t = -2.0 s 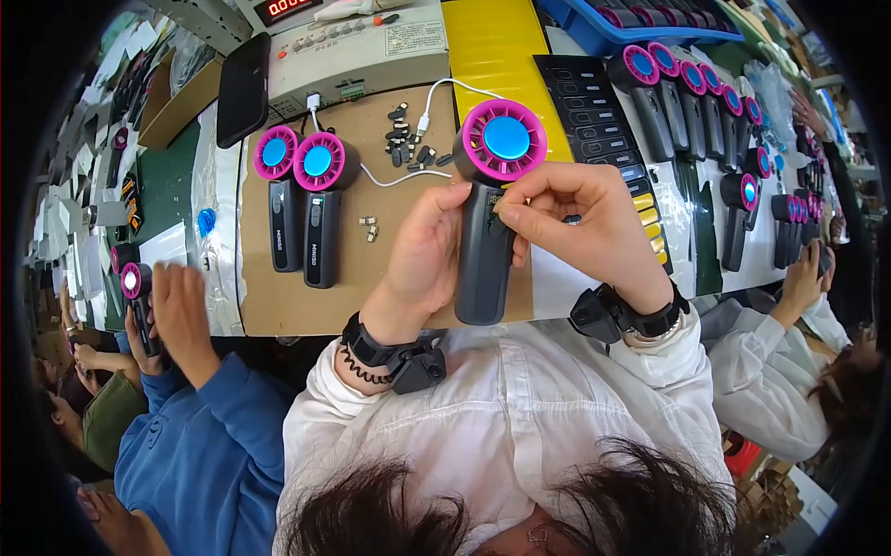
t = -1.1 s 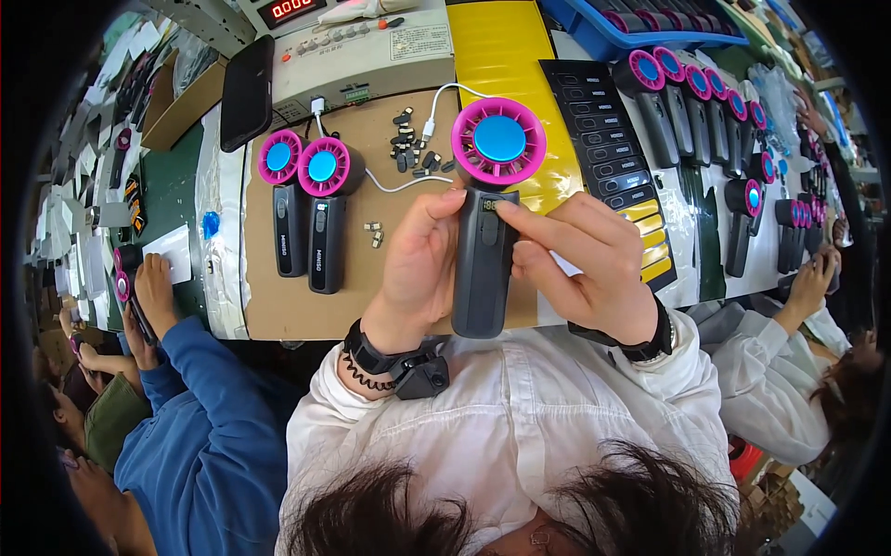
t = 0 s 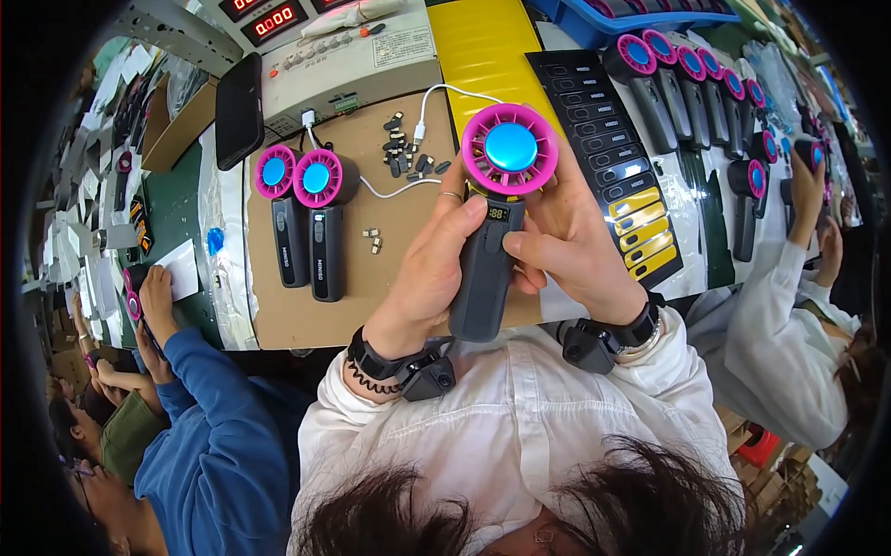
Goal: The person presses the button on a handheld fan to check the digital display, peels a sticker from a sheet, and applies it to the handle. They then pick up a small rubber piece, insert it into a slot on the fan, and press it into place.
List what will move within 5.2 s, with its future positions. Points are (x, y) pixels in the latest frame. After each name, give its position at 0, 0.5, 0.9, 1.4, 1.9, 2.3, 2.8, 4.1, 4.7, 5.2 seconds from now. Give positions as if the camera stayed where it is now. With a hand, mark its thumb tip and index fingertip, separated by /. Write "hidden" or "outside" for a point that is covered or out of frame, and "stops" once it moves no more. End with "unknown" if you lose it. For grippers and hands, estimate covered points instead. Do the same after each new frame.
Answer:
black handheld fan with pink head: (496, 220) (500, 225) (494, 222) (499, 214) (513, 204) (515, 207) (487, 238) stops
left hand: (474, 191)/(476, 153) (480, 208)/(480, 156) (484, 224)/(465, 150) (482, 195)/(468, 159) (357, 271)/(345, 255) (342, 276)/(330, 265) (458, 253)/(474, 257) (478, 275)/(483, 259) (484, 255)/(487, 253) (483, 261)/(489, 250)
right hand: (512, 236)/(524, 116) (519, 249)/(527, 124) (509, 239)/(520, 119) (516, 194)/(513, 137) (542, 170)/(526, 125) (541, 175)/(526, 128) (506, 211)/(499, 140) (503, 272)/(496, 147) (510, 260)/(498, 148) (510, 268)/(500, 148)

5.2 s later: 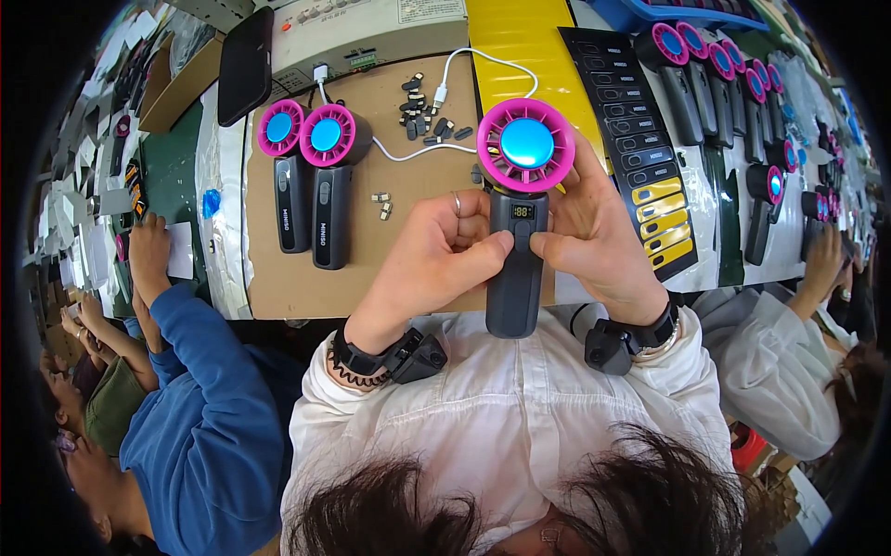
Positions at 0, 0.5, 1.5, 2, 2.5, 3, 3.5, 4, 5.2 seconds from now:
black handheld fan with pink head: (519, 215) (522, 211) (521, 213) (524, 214) (526, 183) (483, 138) (531, 152) (549, 152) (507, 161)
black and yellow sticker sheet: (638, 147) (638, 147) (638, 147) (638, 147) (638, 147) (638, 147) (645, 157) (659, 161) (590, 145)
black MINISO sticker: hidden hidden hidden hidden hidden hidden (644, 175) (644, 175) (565, 175)
left hand: (506, 234)/(512, 223) (517, 253)/(520, 220) (523, 253)/(518, 217) (524, 258)/(518, 221) (505, 176)/(536, 182) (438, 114)/(519, 144) (502, 127)/(557, 157) (514, 121)/(581, 155) (474, 133)/(539, 167)
right hand: (539, 243)/(535, 116) (541, 240)/(538, 109) (534, 235)/(541, 114) (536, 225)/(539, 116) (546, 177)/(545, 89) (652, 155)/(680, 100) (656, 184)/(684, 131) (670, 179)/(703, 123) (582, 188)/(580, 175)

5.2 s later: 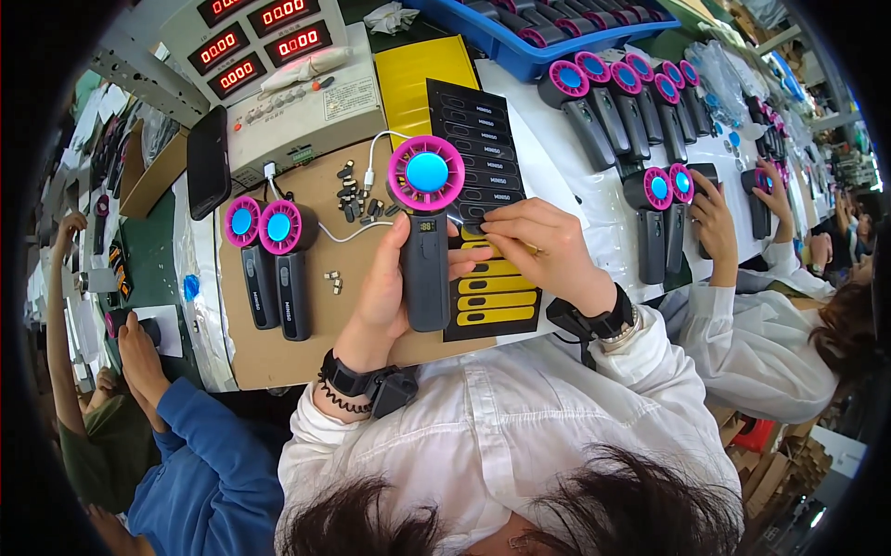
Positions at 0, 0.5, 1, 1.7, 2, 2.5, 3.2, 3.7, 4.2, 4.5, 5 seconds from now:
black handheld fan with pink head: (425, 229) (425, 227) (410, 232) (429, 239) (432, 238) (436, 238) (445, 241) (440, 242) (441, 249) (430, 240) (403, 212)
black and yellow sticker sheet: (483, 203) (484, 202) (493, 208) (497, 212) (498, 210) (498, 211) (499, 215) (500, 218) (499, 220) (503, 220) (491, 213)
black MINISO sticker: (494, 227) (510, 227) (508, 229) (510, 234) (509, 235) (511, 232) (509, 229) (509, 226) (512, 226) (540, 212) (540, 242)
left hand: (393, 212)/(453, 229) (392, 208)/(451, 225) (383, 216)/(435, 228) (401, 222)/(456, 238) (406, 219)/(458, 238) (408, 218)/(464, 232) (421, 217)/(477, 232) (413, 223)/(464, 225) (419, 227)/(472, 235) (405, 221)/(464, 231) (365, 200)/(435, 204)
right hand: (498, 238)/(493, 227) (502, 227)/(499, 219) (500, 229)/(496, 222) (497, 234)/(498, 226) (497, 236)/(499, 228) (500, 232)/(499, 227) (499, 234)/(499, 228) (502, 233)/(500, 229) (505, 229)/(502, 226) (545, 196)/(533, 196) (534, 233)/(525, 218)

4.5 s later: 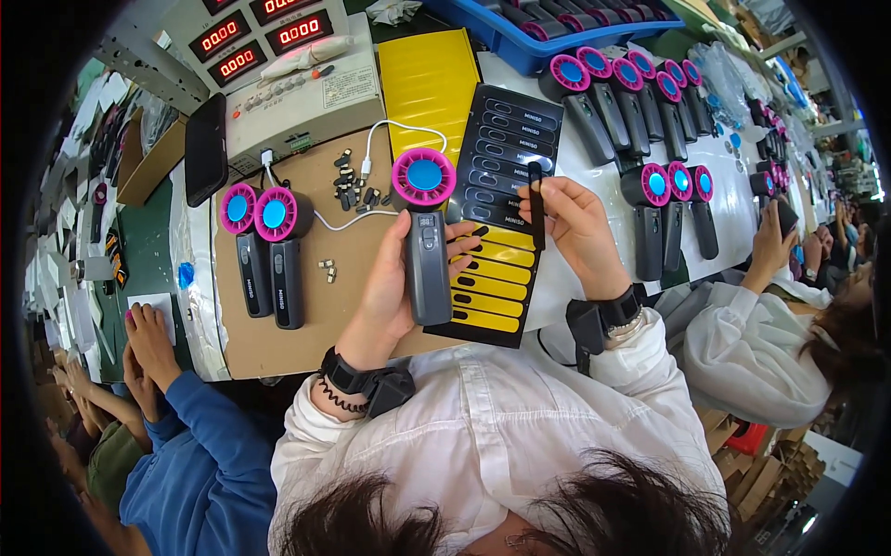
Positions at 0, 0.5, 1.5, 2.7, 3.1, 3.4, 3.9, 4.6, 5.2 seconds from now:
black handheld fan with pink head: (425, 231) (397, 200) (376, 196) (375, 200) (379, 200) (380, 199) (381, 202) (372, 204) (369, 206)
black MINISO sticker: (537, 206) (524, 236) (458, 226) (471, 235) (473, 236) (493, 228) (419, 235) (413, 238) (410, 241)
left hand: (400, 211)/(459, 222) (359, 188)/(430, 193) (325, 207)/(397, 168) (434, 216)/(406, 180) (434, 219)/(412, 182) (368, 202)/(411, 173) (320, 208)/(408, 170) (318, 218)/(409, 171) unknown
right hand: (542, 189)/(530, 189) (530, 224)/(521, 209) (476, 231)/(462, 213) (472, 251)/(470, 220) (488, 252)/(488, 234) (504, 260)/(501, 233) (445, 268)/(432, 235) (436, 272)/(426, 239) (435, 274)/(421, 245)

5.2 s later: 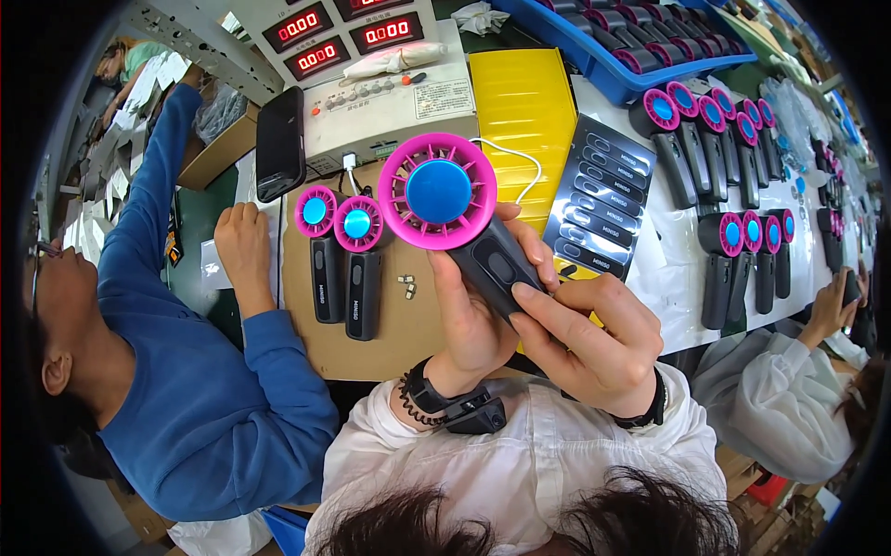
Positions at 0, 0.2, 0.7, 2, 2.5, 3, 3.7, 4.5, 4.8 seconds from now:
black handheld fan with pink head: (475, 239) (474, 240) (474, 238) (476, 233) (470, 230) (468, 233) (459, 228) stops
black MINISO sticker: (514, 281) (512, 280) (513, 280) (512, 274) (505, 275) (504, 278) (496, 270) (490, 269) (489, 269)
right hand: (531, 314)/(529, 289) (530, 314)/(529, 289) (529, 313)/(531, 291) (525, 301)/(528, 283) (516, 306)/(519, 284) (515, 309)/(520, 287) (513, 311)/(511, 278) (507, 315)/(497, 285) unknown

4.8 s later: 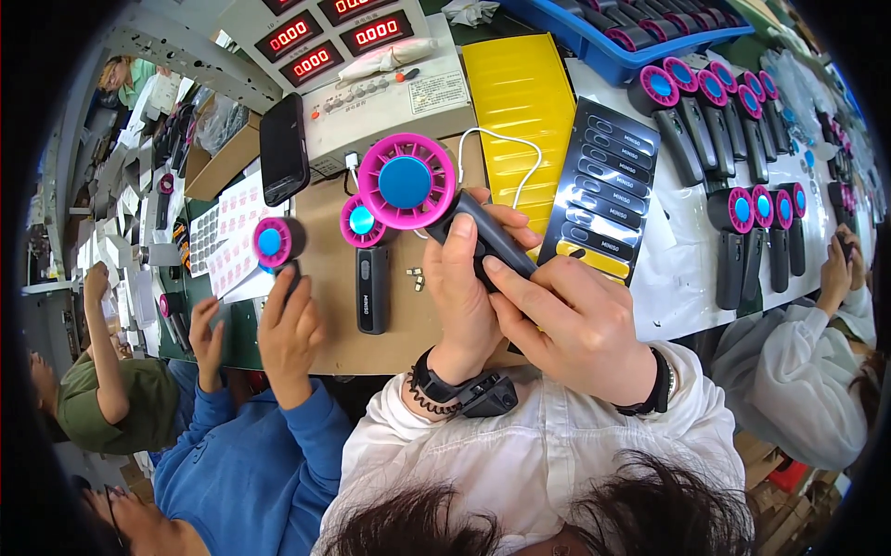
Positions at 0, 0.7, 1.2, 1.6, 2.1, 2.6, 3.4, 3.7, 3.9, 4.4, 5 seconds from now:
black handheld fan with pink head: (455, 221) (455, 218) (464, 214) (464, 209) (467, 206) (472, 209) (468, 209) (468, 207) (468, 206) (461, 214) (448, 203)
black MINISO sticker: (491, 256) (495, 254) (499, 251) (496, 248) (500, 243) (503, 247) (495, 244) (496, 243) (496, 243) (491, 255) (489, 233)
left hand: (454, 218)/(480, 196) (495, 229)/(476, 185) (515, 238)/(478, 175) (476, 227)/(477, 172) (493, 228)/(483, 169) (507, 240)/(489, 166) (495, 227)/(493, 172) (493, 225)/(491, 170) (494, 222)/(493, 170) (478, 218)/(491, 177) (439, 226)/(463, 165)

